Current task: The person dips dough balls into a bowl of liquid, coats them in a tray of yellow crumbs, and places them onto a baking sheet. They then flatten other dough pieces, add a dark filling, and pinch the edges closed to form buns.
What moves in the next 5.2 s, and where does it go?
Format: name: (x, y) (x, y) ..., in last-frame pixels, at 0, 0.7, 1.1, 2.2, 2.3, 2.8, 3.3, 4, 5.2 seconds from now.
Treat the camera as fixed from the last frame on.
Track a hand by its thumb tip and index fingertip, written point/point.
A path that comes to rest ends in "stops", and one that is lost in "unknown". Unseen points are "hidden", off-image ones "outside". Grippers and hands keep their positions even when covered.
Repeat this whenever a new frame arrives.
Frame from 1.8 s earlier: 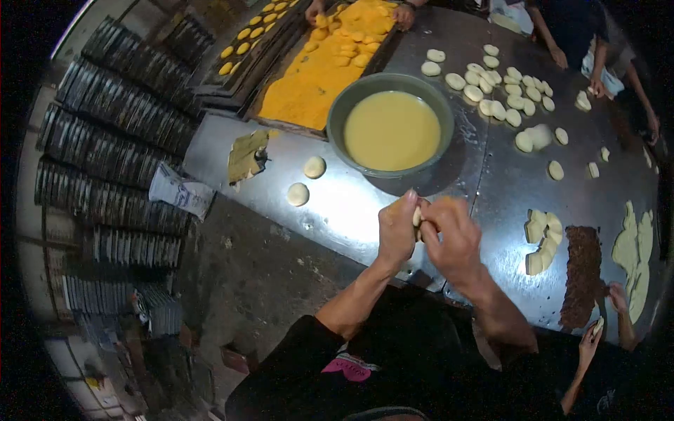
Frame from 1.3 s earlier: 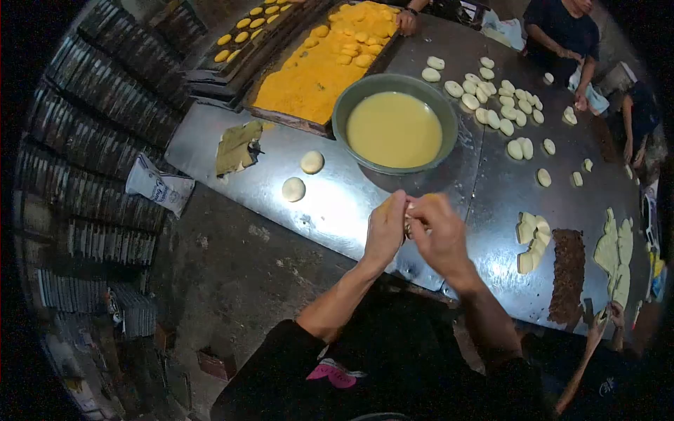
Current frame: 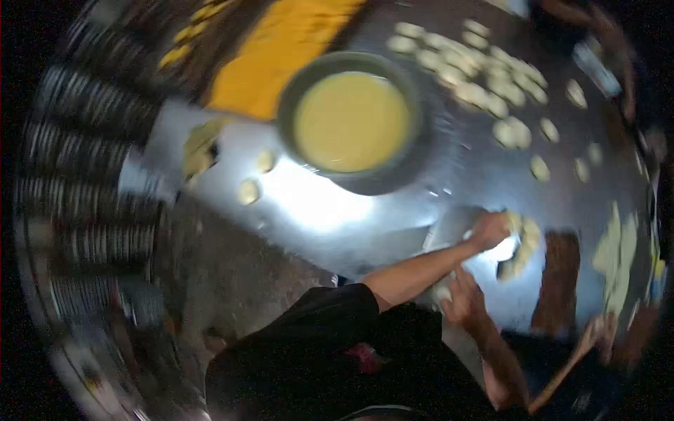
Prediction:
white dough bun: (442, 295) (243, 182) (250, 192) stops
white dough bun: (512, 222) (263, 271) (262, 226) (447, 241) (441, 235) (451, 241) (389, 229) (431, 230) (442, 291)
white dough bun: hidden (279, 262) (279, 224) (413, 248) (413, 248) (413, 248) (413, 248) (413, 248) (410, 259)
portion of dark filling: hidden hidden hidden hidden (546, 310) (462, 259) (384, 239) hidden hidden
left hand: (500, 228)/(499, 224) (250, 272)/(252, 265) (246, 228)/(254, 224) (460, 250)/(459, 241) (452, 242)/(451, 233) (454, 243)/(461, 243) (385, 239)/(394, 220) (429, 214)/(436, 226) (413, 252)/(414, 239)
right hand: (444, 296)/(449, 275) (238, 191)/(233, 180) (316, 240)/(318, 220) (544, 310)/(550, 308) (539, 308)/(544, 306) (467, 267)/(475, 256) (405, 235)/(402, 220) (437, 245)/(447, 230) (443, 282)/(455, 263)

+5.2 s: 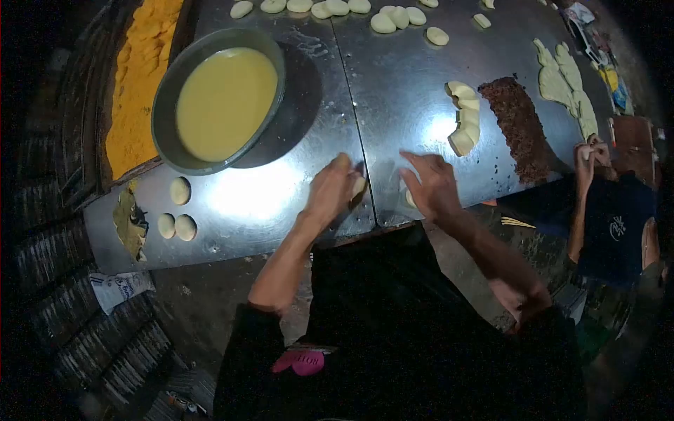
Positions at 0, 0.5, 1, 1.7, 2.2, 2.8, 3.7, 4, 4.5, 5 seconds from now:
white dough bun: (411, 197) (411, 197) (217, 224) (161, 196) stops
white dough bun: (358, 186) (312, 202) (243, 296) (212, 216) (369, 158) (365, 167) (308, 185) (321, 168) (320, 175) (289, 185)
portion of dark filling: hidden hidden hidden hidden hidden (503, 167) (307, 188) hidden hidden hidden
left hand: (354, 178)/(347, 166) (298, 198)/(298, 194) (226, 301)/(228, 293) (191, 240)/(206, 236) (372, 160)/(375, 153) (376, 162)/(375, 156) (292, 198)/(298, 180) (326, 182)/(310, 154) (285, 156)/(325, 157) (257, 184)/(293, 185)
right hand: (403, 188)/(402, 163) (389, 178)/(382, 155) (211, 233)/(203, 219) (195, 242)/(208, 238) (384, 200)/(388, 183) (508, 159)/(502, 166) (322, 172)/(316, 166) (339, 193)/(329, 184) (339, 184)/(327, 165) (289, 215)/(277, 202)

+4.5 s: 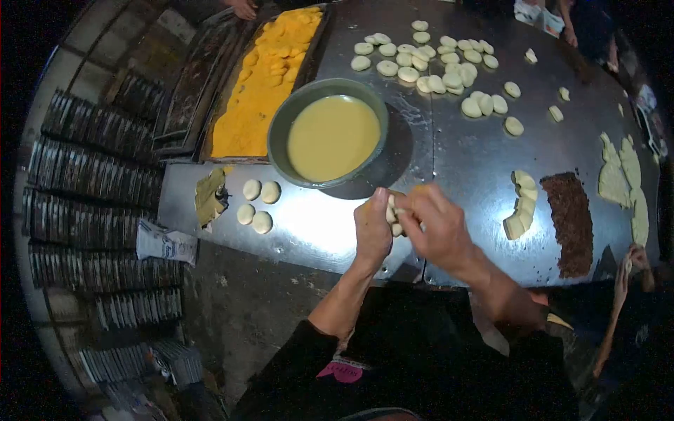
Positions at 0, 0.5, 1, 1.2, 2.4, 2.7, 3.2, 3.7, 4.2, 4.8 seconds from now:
white dough bun: (393, 214) (369, 213) (445, 263) (437, 262) (373, 252) (288, 194) stops
white dough bun: (514, 226) (514, 226) (514, 226) (514, 226) (286, 247) (277, 287) (348, 223) (445, 222) (436, 214) (416, 228)
left hand: (374, 190)/(400, 201) (348, 202)/(371, 214) (381, 238)/(387, 234) (363, 232)/(368, 229) (288, 241)/(288, 237) (273, 280)/(275, 277) (325, 211)/(337, 214) (447, 219)/(447, 215) (435, 208)/(438, 206) (419, 222)/(422, 220)
right hand: (404, 218)/(400, 201) (363, 229)/(359, 216) (444, 275)/(443, 266) (434, 251)/(435, 238) (369, 256)/(365, 237) (287, 218)/(283, 206) (346, 190)/(349, 204) (531, 237)/(540, 230) (545, 254)/(549, 247) (548, 229)/(553, 226)

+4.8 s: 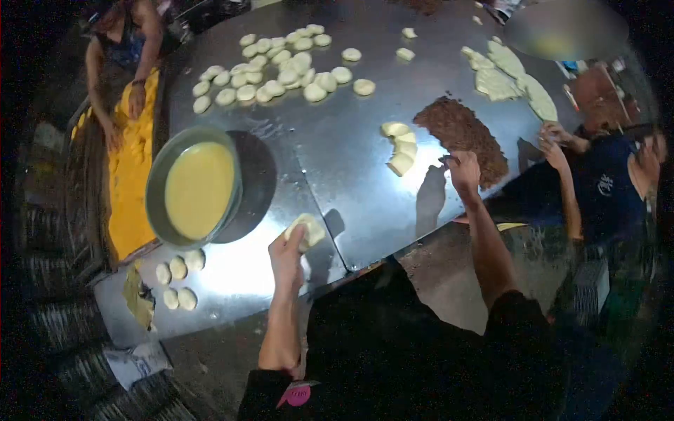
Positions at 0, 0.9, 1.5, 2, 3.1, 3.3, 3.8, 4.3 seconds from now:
white dough bun: (305, 232) (343, 179) (285, 230) (260, 237) hidden hidden hidden (295, 256)
white dough bun: (400, 163) (400, 163) (400, 163) (400, 163) (400, 163) (400, 163) (400, 157) (235, 291)
portion of dark filling: (445, 161) (348, 178) hidden hidden hidden hidden hidden hidden
left hand: (303, 225)/(308, 221) (338, 174)/(344, 171) (294, 242)/(286, 220) (232, 211)/(262, 214) (278, 255)/(283, 248) (274, 249)/(276, 244) (408, 162)/(392, 158) (234, 286)/(234, 282)
right hand: (441, 158)/(445, 153) (357, 176)/(354, 167) (296, 250)/(286, 244) (263, 244)/(256, 231) (347, 242)/(343, 226) (328, 229)/(323, 206) (347, 236)/(337, 214) (289, 262)/(283, 247)

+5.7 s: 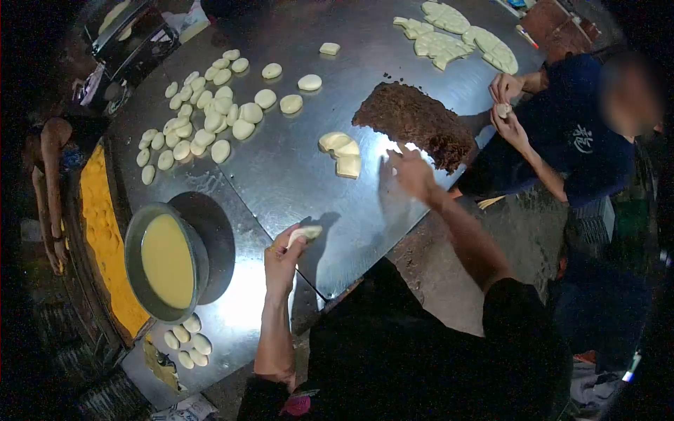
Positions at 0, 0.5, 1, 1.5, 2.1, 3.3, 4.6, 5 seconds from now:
white dough bun: (304, 235) (276, 260) (235, 284) (224, 298) (213, 302) hidden (205, 325) (206, 322)
white dough bun: (348, 166) (348, 166) (348, 166) (348, 166) (348, 166) (348, 166) (254, 383) (194, 349)
portion of dark filling: hidden (406, 150) (232, 288) hidden hidden hidden hidden hidden
left hand: (299, 237)/(301, 232) (266, 259)/(270, 250) (224, 290)/(230, 278) (225, 306)/(219, 290) (183, 305)/(205, 300) (241, 284)/(244, 278) (240, 381)/(242, 375) (191, 352)/(199, 345)
right hand: (395, 174)/(389, 158) (399, 150)/(400, 144) (237, 293)/(227, 282) (226, 315)/(217, 310) (211, 323)/(196, 321) (302, 254)/(292, 233) (210, 341)/(201, 337) (190, 358)/(193, 349)

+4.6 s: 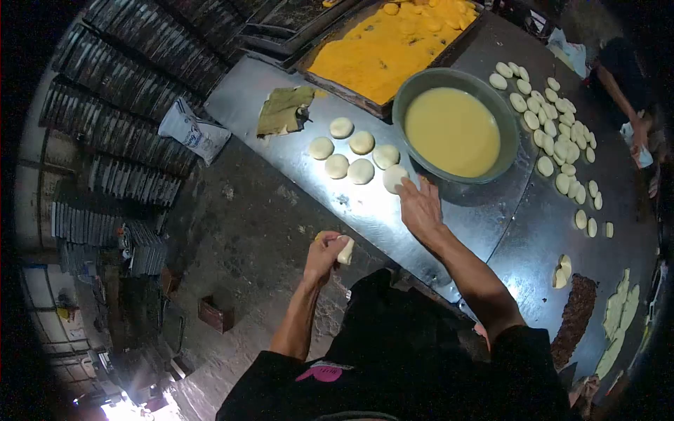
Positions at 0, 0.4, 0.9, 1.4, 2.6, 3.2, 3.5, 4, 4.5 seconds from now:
white dough bun: (344, 249) (424, 196) (515, 261) (512, 254) (487, 240) (532, 254) (514, 245) (489, 232) (497, 305)
portion of dark filling: hidden hidden hidden (565, 324) (489, 239) hidden hidden hidden hidden
left hand: (346, 234)/(346, 232) (414, 188)/(417, 195) (515, 255)/(515, 252) (511, 252)/(510, 248) (489, 236)/(492, 232) (525, 238)/(530, 229) (510, 204)/(515, 233) (487, 213)/(493, 235) (477, 253)/(475, 250)
right hand: (402, 197)/(401, 185) (424, 196)/(428, 196) (510, 288)/(521, 279) (557, 321)/(562, 318) (514, 238)/(519, 224) (536, 260)/(543, 247) (519, 265)/(523, 257) (487, 258)/(493, 247) (501, 303)/(508, 293)

